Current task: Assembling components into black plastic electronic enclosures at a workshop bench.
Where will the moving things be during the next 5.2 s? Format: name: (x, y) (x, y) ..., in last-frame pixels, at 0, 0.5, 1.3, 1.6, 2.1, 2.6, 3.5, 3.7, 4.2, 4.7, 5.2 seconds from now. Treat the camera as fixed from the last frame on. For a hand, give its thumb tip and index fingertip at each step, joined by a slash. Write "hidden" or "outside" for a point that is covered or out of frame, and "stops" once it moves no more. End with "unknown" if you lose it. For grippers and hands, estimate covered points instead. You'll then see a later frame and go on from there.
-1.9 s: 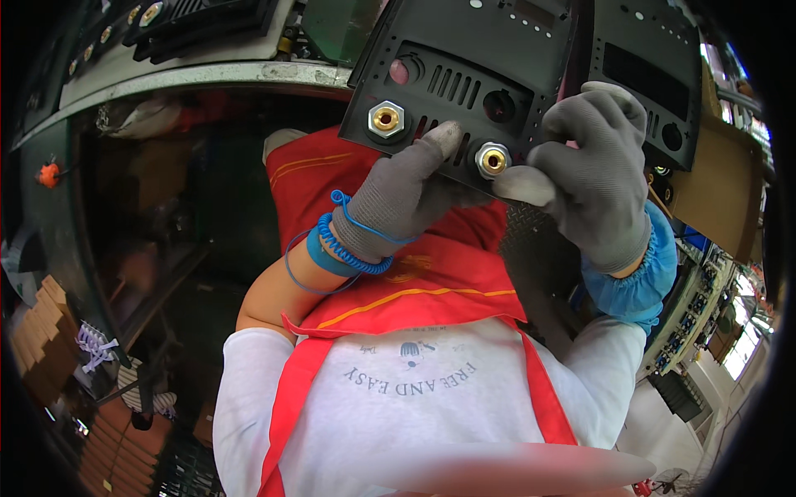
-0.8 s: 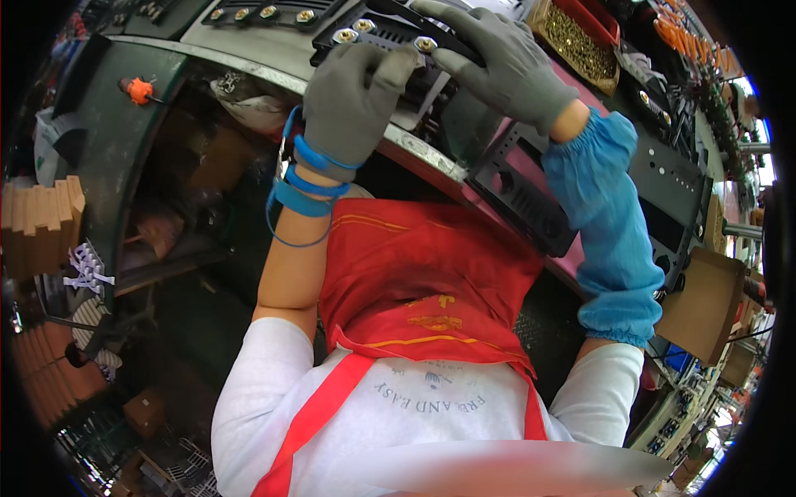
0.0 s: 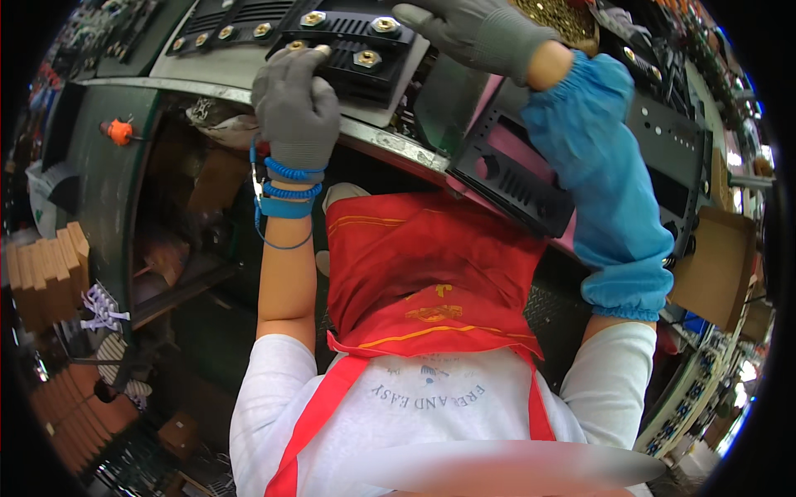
black plastic front panel: (351, 22) (359, 8) stops
black plastic front panel: (522, 155) (536, 144) (549, 171) (586, 177) (586, 177) (586, 177) (586, 177) (586, 177) (524, 166) (523, 167) (537, 162)
black and brass socket connector: hidden hidden (697, 267) (605, 229) (545, 223) (513, 251) (496, 234) (478, 236) (463, 216) (462, 213) (463, 203)
silver hex nut with black collar: hidden hidden hidden hidden (548, 224) (513, 253) (519, 241) (504, 242) (505, 204) (505, 203) (470, 203)
left hand: (319, 76)/(327, 47) (498, 212)/(512, 194) (489, 247)/(494, 223) (552, 262)/(558, 217) (479, 226)/(482, 196) (449, 235)/(487, 218) (432, 213)/(478, 209) (414, 218)/(458, 207) (424, 214)/(459, 208) (427, 222)/(461, 207) (419, 190)/(465, 179)
right hand: (410, 13)/outside (700, 251)/(707, 232) (676, 261)/(702, 254) (576, 237)/(611, 214) (510, 234)/(533, 200) (533, 236)/(539, 223) (471, 262)/(492, 233) (457, 265)/(474, 236) (504, 222)/(513, 206) (503, 222)/(509, 205) (461, 230)/(458, 208)

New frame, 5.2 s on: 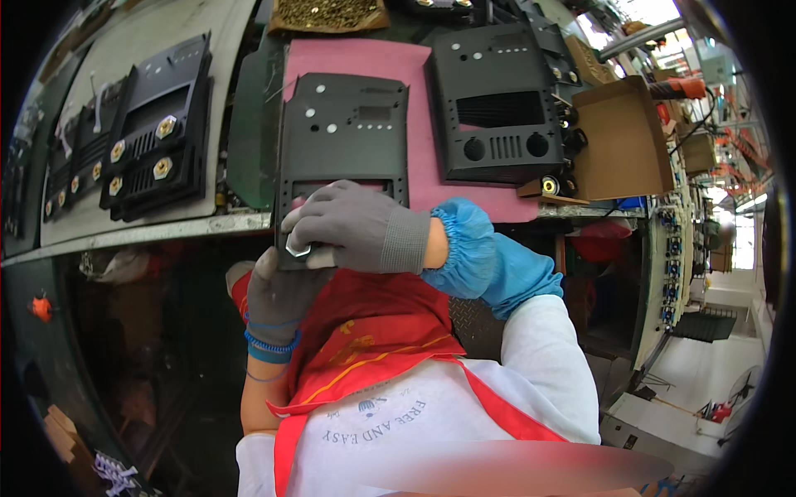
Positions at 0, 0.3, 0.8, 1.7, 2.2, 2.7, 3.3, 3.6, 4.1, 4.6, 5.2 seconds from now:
black and brass socket connector: (296, 246) hidden hidden hidden (319, 244) (299, 239) stops
black and brass socket connector: hidden hidden hidden hidden hidden hidden (561, 140) (579, 149) (357, 242) (321, 262) (337, 274)
silver hex nut with black collar: (297, 245) (302, 249) (310, 245) (310, 244) (318, 245) (299, 239) stops
silver hex nut with black collar: hidden hidden hidden hidden hidden hidden hidden hidden (369, 236) (357, 256) (344, 277)
left hand: (264, 251)/(305, 215) (267, 246)/(306, 225) (276, 246)/(311, 225) (275, 246)/(311, 227) (286, 244)/(319, 227) (262, 235)/(295, 211) (243, 246)/(293, 236) (207, 277)/(224, 254) (366, 270)/(343, 246) (310, 277)/(321, 257) (305, 280)/(351, 257)
right hand: (318, 266)/(305, 248) (319, 259)/(306, 250) (329, 258)/(323, 237) (327, 251)/(322, 233) (329, 256)/(326, 240) (435, 181)/(437, 149) (561, 151)/(572, 124) (603, 176)/(575, 119) (387, 239)/(366, 200) (366, 318)/(342, 324) (363, 312)/(353, 278)

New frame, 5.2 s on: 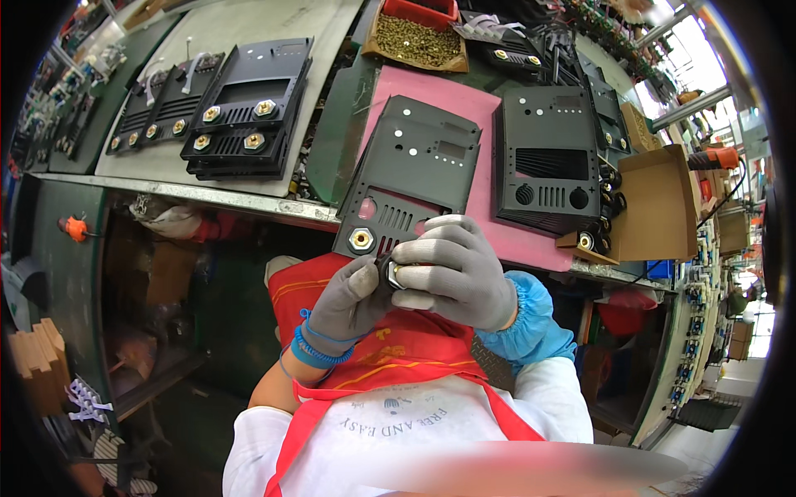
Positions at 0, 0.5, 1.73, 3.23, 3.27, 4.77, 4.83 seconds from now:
black plastic front panel: (408, 186) (413, 187) (410, 190) (407, 195) (408, 196) (357, 153) (348, 153)
black and brass socket connector: (362, 240) (360, 238) (354, 235) (351, 237) (351, 237) (302, 234) (295, 233)
black and brass socket connector: (387, 272) (380, 301) (417, 263) (411, 263) (410, 263) (395, 241) (387, 238)
silver hex nut with black collar: (362, 240) (360, 238) (354, 235) (351, 237) (351, 237) (302, 234) (295, 233)
silver hex nut with black collar: (394, 273) (429, 232) (418, 260) (417, 260) (417, 260) (394, 241) (383, 236)
left hand: (359, 268)/(402, 261) (357, 293)/(382, 292) (390, 240)/(419, 243) (388, 244)/(414, 248) (390, 245)/(415, 248) (360, 231)/(374, 213) (354, 232)/(369, 216)
right hand: (402, 309)/(403, 274) (432, 253)/(437, 236) (432, 276)/(417, 259) (426, 276)/(431, 252) (424, 279)/(431, 256) (408, 257)/(411, 216) (403, 256)/(396, 221)

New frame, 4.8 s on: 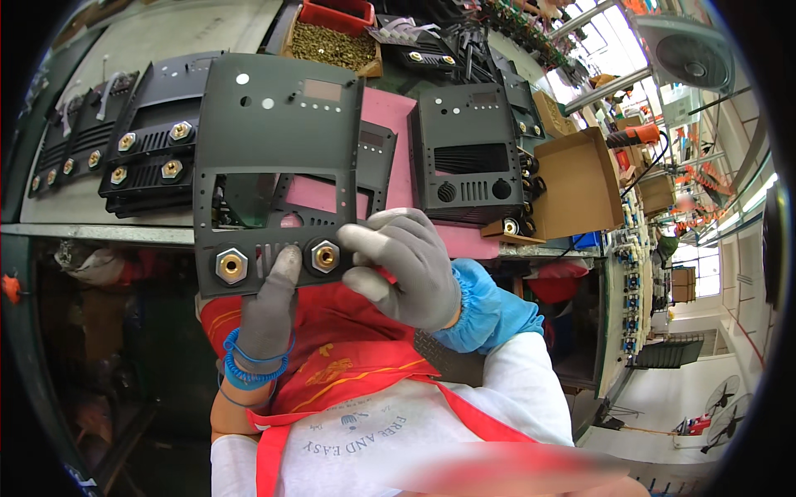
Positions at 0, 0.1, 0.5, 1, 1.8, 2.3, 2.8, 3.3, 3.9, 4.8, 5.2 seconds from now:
black plastic front panel: (276, 171) (269, 173) (275, 175) (233, 152) (161, 111) stops
black plastic front panel: (354, 176) (354, 176) (354, 176) (354, 176) (354, 176) (354, 176) (354, 176) (354, 176) (345, 175) (329, 191) (329, 191)
black and brass socket connector: (231, 265) (225, 266) (234, 264) (196, 217) (110, 162) stops
black and brass socket connector: (325, 257) (317, 255) (315, 255) (258, 218) (164, 151) stops
black and brass socket connector: hidden hidden hidden hidden hidden hidden hidden hidden hidden (434, 231) (328, 257)
silver hex nut with black collar: (231, 265) (225, 266) (234, 264) (196, 218) (110, 162) stops
silver hex nut with black collar: (325, 257) (317, 256) (315, 255) (251, 214) (164, 151) stops
left hand: (290, 253)/(301, 232) (284, 255)/(296, 235) (288, 251)/(304, 235) (255, 239)/(263, 221) (102, 159)/(119, 144) (86, 165)/(95, 149) (65, 170)/(54, 159) (314, 222)/(318, 188) (337, 258)/(339, 246) (398, 272)/(390, 245) (310, 273)/(306, 255)
right hand: (346, 273)/(344, 232) (340, 273)/(329, 239) (332, 276)/(318, 260) (262, 270)/(223, 192) (251, 228)/(243, 190) (459, 268)/(491, 253) (518, 283)/(550, 275) (446, 258)/(466, 227) (519, 199)/(528, 191) (432, 248)/(452, 216) (336, 283)/(345, 239)

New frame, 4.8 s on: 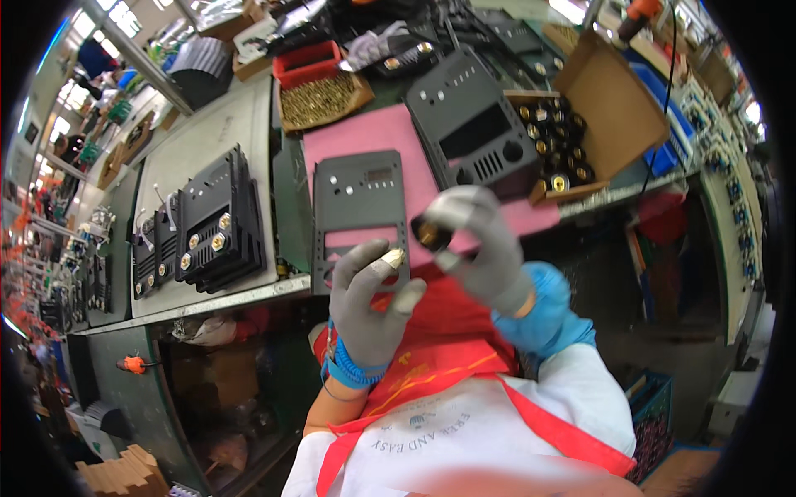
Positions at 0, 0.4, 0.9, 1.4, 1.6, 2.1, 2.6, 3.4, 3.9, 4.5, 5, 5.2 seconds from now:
black plastic front panel: (361, 224) (361, 224) (361, 224) (361, 224) (361, 224) (359, 224) (370, 230) (360, 241) stops
black and brass socket connector: (432, 232) (351, 285) (347, 298) (343, 308) (346, 309) (358, 316) (364, 294) (341, 292) (343, 293) (346, 293) (347, 289) (346, 285)
silver hex nut with black collar: hidden (354, 285) (348, 298) (342, 309) (343, 309) (350, 249) (366, 267) (340, 291) (344, 288) (354, 289) (347, 289) (337, 288)
left hand: (414, 281)/(395, 259) (342, 301)/(338, 287) (346, 301)/(358, 288) (328, 316)/(354, 296) (327, 315)/(356, 298) (344, 323)/(360, 314) (352, 313)/(371, 292) (324, 300)/(347, 283) (325, 300)/(349, 276) (332, 302)/(350, 283) (330, 301)/(350, 280) (324, 297)/(350, 275)
right hand: (445, 247)/(435, 214) (366, 304)/(354, 267) (374, 342)/(363, 353) (366, 333)/(355, 313) (365, 328)/(353, 310) (365, 266)/(364, 252) (387, 277)/(378, 261) (373, 292)/(352, 283) (360, 300)/(355, 281) (378, 297)/(366, 285) (369, 291)/(373, 276) (354, 298)/(363, 285)

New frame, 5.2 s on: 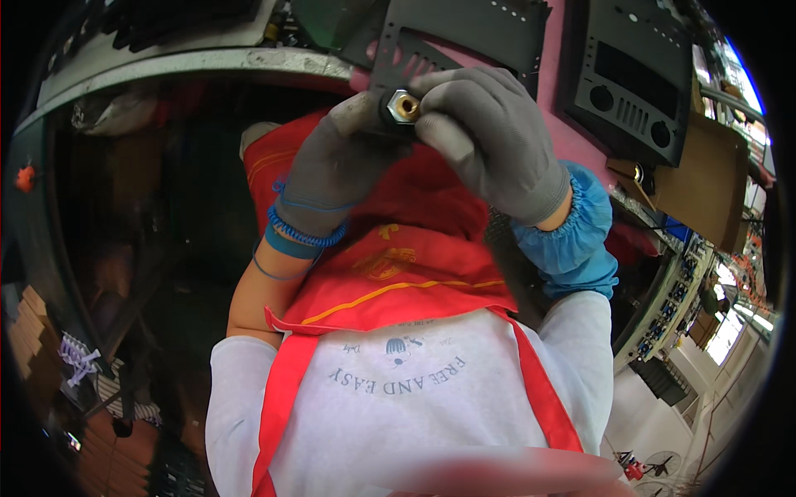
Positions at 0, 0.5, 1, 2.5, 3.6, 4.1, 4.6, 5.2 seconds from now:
black plastic front panel: (454, 50) (443, 54) (440, 46) (440, 46) (445, 47) (429, 52) (440, 77) (441, 63)
black and brass socket connector: (404, 107) (376, 104) (371, 102) (371, 102) (372, 101) (354, 99) (357, 97) (364, 96)
black and brass socket connector: hidden hidden (687, 171) hidden (424, 158) (446, 147) (451, 155) (451, 148)
silver hex nut with black collar: (403, 107) (376, 104) (371, 102) (371, 102) (372, 101) (354, 99) (357, 97) (364, 96)
silver hex nut with black collar: hidden hidden (685, 164) hidden (473, 50) (450, 77) (457, 80) (457, 148)
left hand: (330, 102)/(392, 90) (295, 90)/(348, 91) (212, 138)/(240, 113) (424, 164)/(428, 137) (401, 156)/(421, 163) (410, 151)/(445, 149) (417, 166)/(444, 151) (424, 118)/(458, 128)
right hand: (413, 138)/(432, 123) (681, 154)/(692, 143) (678, 155)/(705, 152) (450, 276)/(444, 284) (475, 73)/(486, 53) (450, 105)/(459, 81) (460, 110)/(467, 85) (469, 179)/(466, 151)

